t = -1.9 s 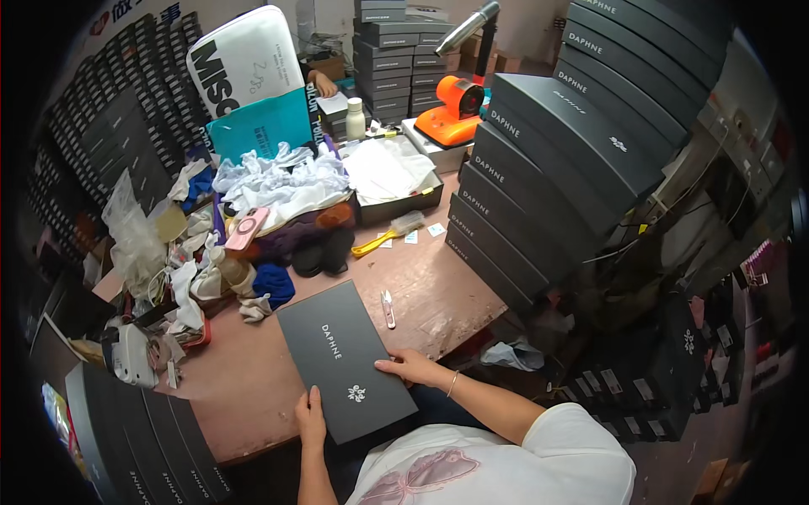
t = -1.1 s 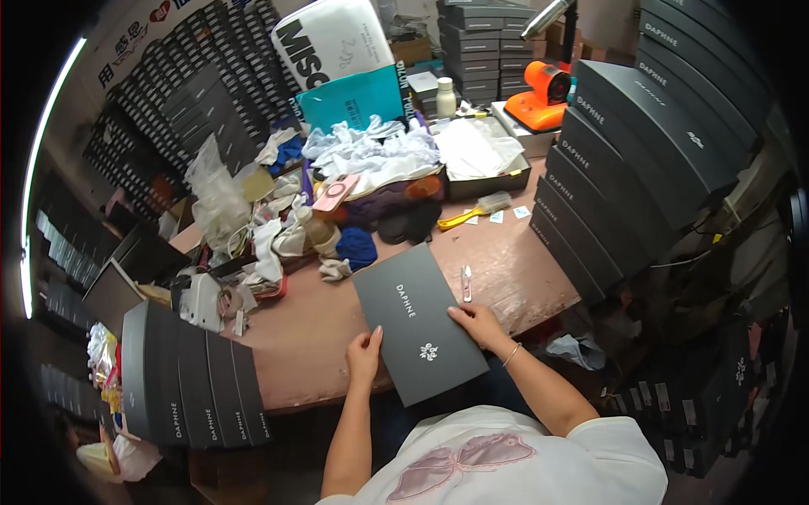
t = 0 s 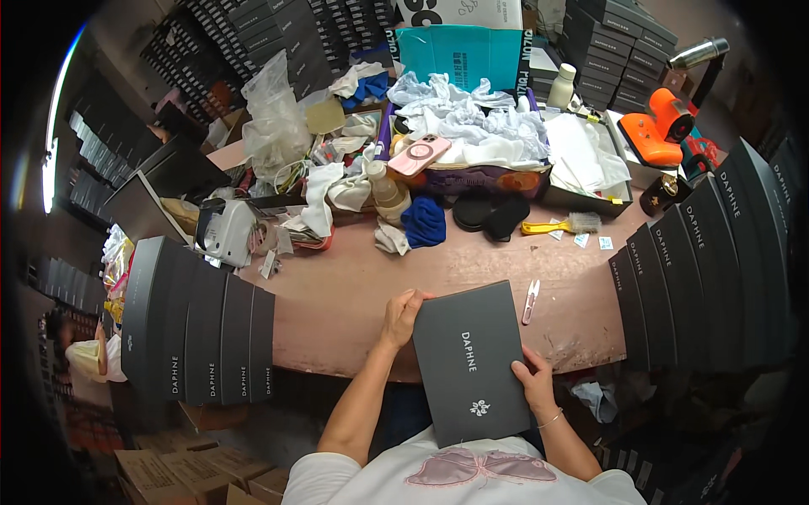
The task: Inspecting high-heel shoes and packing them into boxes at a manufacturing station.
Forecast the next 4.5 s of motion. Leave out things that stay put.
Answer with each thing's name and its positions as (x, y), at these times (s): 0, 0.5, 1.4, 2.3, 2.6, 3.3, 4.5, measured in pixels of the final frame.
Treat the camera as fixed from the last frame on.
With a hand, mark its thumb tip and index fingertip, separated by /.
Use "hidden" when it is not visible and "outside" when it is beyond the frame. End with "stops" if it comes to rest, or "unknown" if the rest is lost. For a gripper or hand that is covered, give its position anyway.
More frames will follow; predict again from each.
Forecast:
dark grey DAPHNE shoebox: (471, 365) (473, 352) (476, 300) hidden hidden (786, 230) (786, 230)
dark grey DAPHNE shoebox base: (174, 322) (174, 322) (174, 322) (185, 311) (202, 305) (469, 335) (465, 337)
dark grey DAPHNE shoebox lid: (140, 311) (140, 311) (140, 311) (148, 296) (172, 283) (464, 332) (353, 331)
left hand: (419, 290)/(432, 299) (418, 283)/(421, 286) (424, 384)/(458, 354) (107, 343)/(99, 344) (156, 351)/(164, 338) (429, 383)/(429, 369) (370, 370)/(359, 346)
right hand: (511, 365)/(515, 344) (510, 344)/(508, 337) (515, 460)/(563, 406) (516, 359)/(512, 331) (280, 308)/(282, 285) (507, 376)/(511, 372) (486, 364)/(476, 341)

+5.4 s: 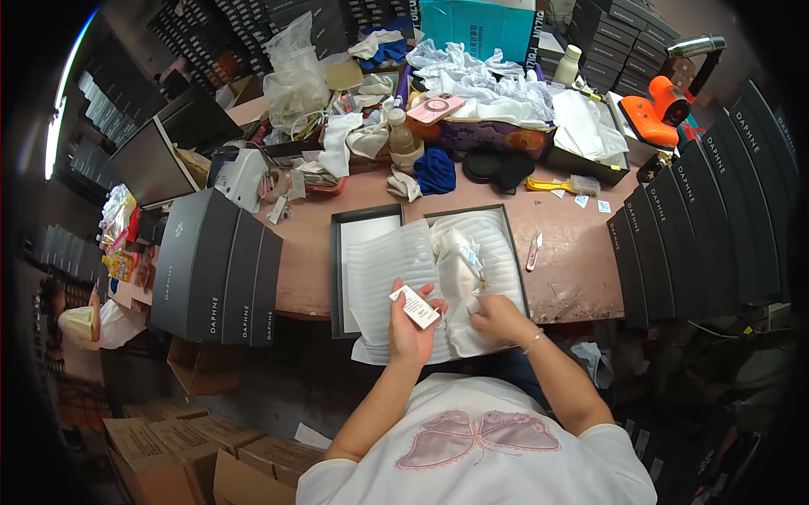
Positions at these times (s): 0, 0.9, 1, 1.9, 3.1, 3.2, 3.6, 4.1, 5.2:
cream satin high-heel shoe: hidden (463, 270) (439, 255) (562, 214) (448, 325) (453, 329) (423, 322) (442, 326) (437, 302)
white tissue wrapping paper: (461, 288) (456, 305) (439, 288) (466, 258) stops
white toe insert: hidden hidden hidden hidden hidden hidden (415, 297) hidden (469, 270)
crumpled white paper wad: hidden hidden hidden (573, 253) (439, 308) (443, 317) (474, 272) hidden hidden
left hand: (399, 293)/(401, 277) (402, 289)/(424, 282) (385, 280)/(409, 270) (462, 315)/(463, 290) (413, 309)/(448, 304) (411, 313)/(445, 303) (389, 292)/(430, 294) (408, 305)/(434, 296) (396, 286)/(424, 277)
right hand: (473, 318)/(479, 313) (450, 308)/(451, 300) (414, 334)/(420, 334) (575, 267)/(567, 260) (430, 328)/(438, 295) (435, 338)/(443, 306) (469, 289)/(471, 260) (441, 314)/(439, 305) (400, 292)/(416, 286)

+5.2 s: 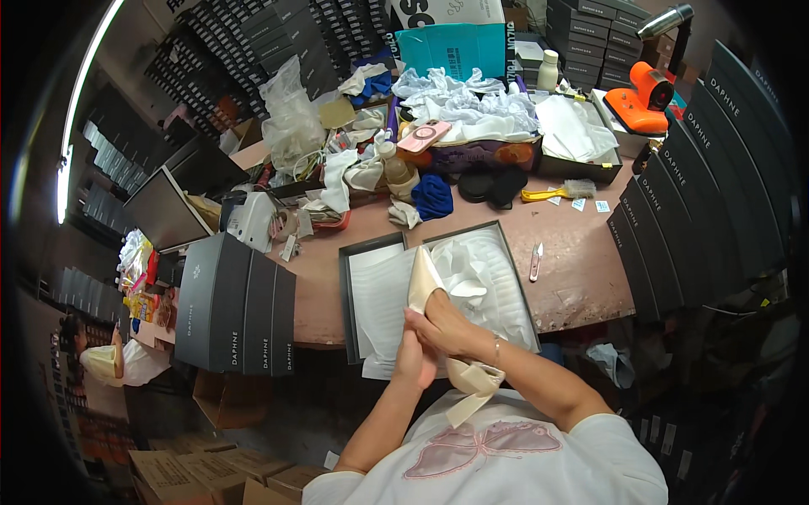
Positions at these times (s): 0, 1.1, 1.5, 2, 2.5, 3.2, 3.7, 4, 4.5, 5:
cream satin high-heel shoe: (442, 322) (449, 359) (452, 362) (457, 346) (439, 345) (440, 351) (442, 347) (459, 353) (442, 348) (437, 352)
white toe insert: (470, 287) (470, 287) (470, 287) (470, 287) (472, 277) (447, 334) (432, 336) (433, 334) (433, 330) (427, 327)
crumpled white paper wad: hidden hidden hidden hidden hidden hidden hidden hidden (483, 282) (430, 334)
left hand: (401, 310)/(429, 299) (422, 297)/(420, 282) (430, 306)/(426, 287) (420, 334)/(443, 323) (394, 323)/(432, 313) (436, 333)/(449, 326) (418, 333)/(437, 324) (433, 340)/(448, 326) (415, 329)/(445, 326) (414, 333)/(446, 332)
right hand: (404, 315)/(421, 308) (447, 384)/(441, 335) (426, 376)/(427, 337) (423, 353)/(430, 322) (482, 294)/(480, 287) (469, 347)/(461, 318) (450, 353)/(436, 338) (449, 339)/(445, 325) (477, 293)/(477, 282) (484, 325)/(467, 298)

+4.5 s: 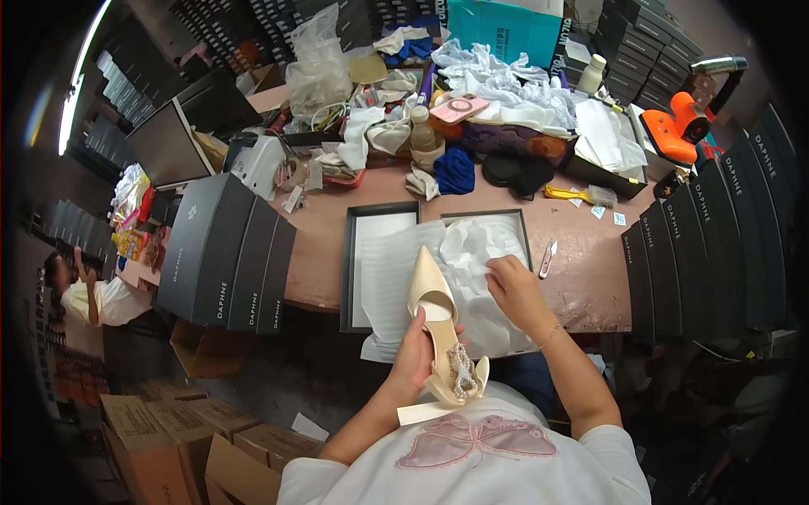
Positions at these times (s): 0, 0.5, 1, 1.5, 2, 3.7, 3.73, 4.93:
cream satin high-heel shoe: (441, 331) (442, 334) (454, 336) (466, 337) (390, 277) stops
white ribbed foam sheet: (392, 288) (392, 288) (392, 288) (392, 288) (437, 292) (422, 291) (418, 290) (469, 338)
white tissue wrapping paper: (477, 271) (477, 271) (477, 271) (477, 271) (472, 278) (561, 273) (559, 272) (541, 248)
crumpled white paper wad: (496, 269) (430, 313) (444, 313) hidden hidden hidden hidden hidden
left hand: (418, 306)/(446, 307) (414, 310)/(447, 314) (428, 309)/(452, 305) (443, 316)/(475, 328) (451, 287)/(442, 249) (488, 280)/(479, 248) (475, 283)/(464, 256) (468, 331)/(459, 323)
right hand: (487, 279)/(490, 268) (486, 313)/(475, 282) (445, 328)/(449, 307) (446, 307)/(455, 264) (481, 334)/(476, 309) (533, 267)/(539, 242) (532, 273)/(536, 252) (487, 260)/(479, 229)

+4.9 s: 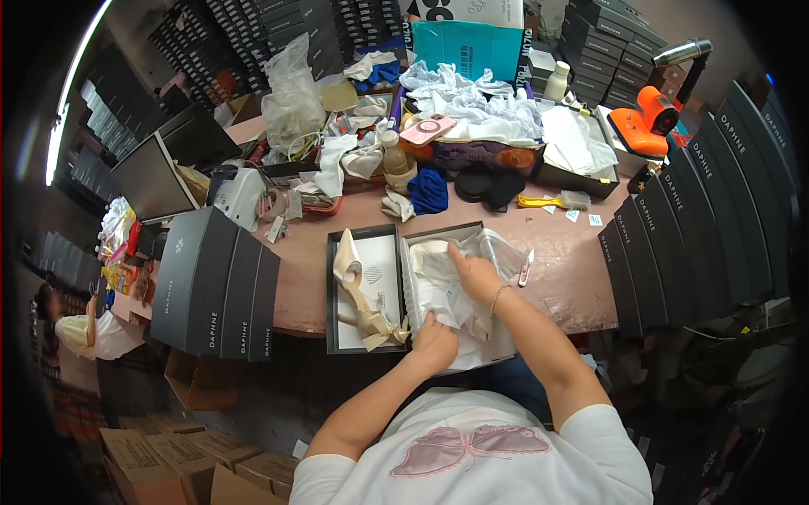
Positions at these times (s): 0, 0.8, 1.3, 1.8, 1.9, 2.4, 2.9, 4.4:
cream satin high-heel shoe: (449, 290) (465, 297) (401, 289) (464, 273) (470, 272) (504, 267) (438, 354) (439, 344)
white tissue wrapping paper: (455, 306) (462, 284) (394, 275) (445, 268) (425, 253) (458, 280) stops
crumpled white paper wad: hidden hidden hidden hidden hidden (536, 299) (457, 321) (436, 340)
left hand: (453, 345)/(444, 339) (445, 292)/(457, 286) (373, 283)/(392, 270) (357, 248)/(369, 239) (332, 226)/(347, 216) (436, 291)/(458, 286) (428, 344)/(461, 341) (410, 345)/(409, 324)
right hand: (464, 275)/(453, 246) (470, 307)/(469, 284) (458, 346)/(451, 325) (492, 337)/(483, 309) (518, 328)/(505, 303) (536, 315)/(537, 293) (481, 316)/(457, 303) (428, 355)/(434, 318)

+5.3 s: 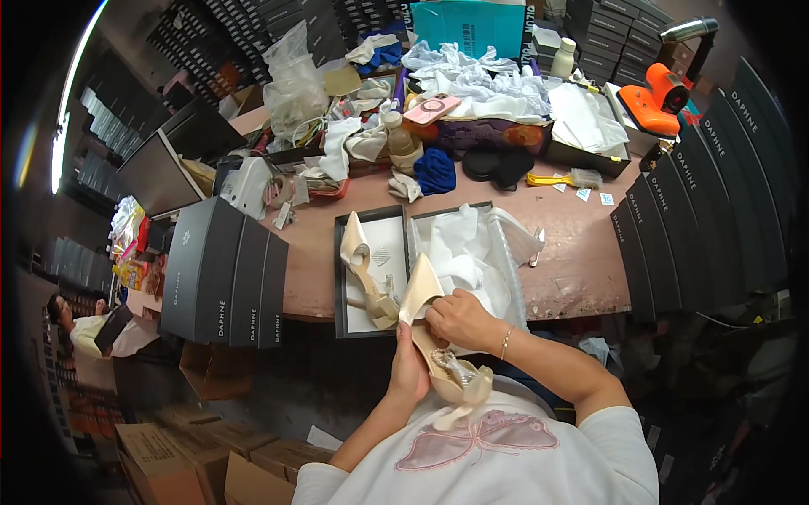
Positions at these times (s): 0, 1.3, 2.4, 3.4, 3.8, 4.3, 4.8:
cream satin high-heel shoe: (434, 338) (436, 348) (468, 361) (448, 355) (428, 345) (431, 350) (438, 336)
white toe insert: hidden (480, 258) (480, 258) (439, 328) (421, 323) (428, 322) (424, 312)
crumpled white paper wad: (468, 274) (468, 274) (468, 274) (468, 274) (461, 258) (430, 330) (428, 319)
left hand: (397, 320)/(423, 306) (403, 290)/(406, 273) (417, 315)/(443, 308) (428, 337)/(445, 325) (415, 330)/(437, 329) (414, 333)/(438, 336) (417, 318)/(435, 310)
right hand: (436, 330)/(438, 323) (401, 343)/(404, 317) (437, 353)/(443, 339) (462, 340)/(456, 326) (459, 268)/(461, 261) (459, 297)/(454, 269) (445, 333)/(433, 314)

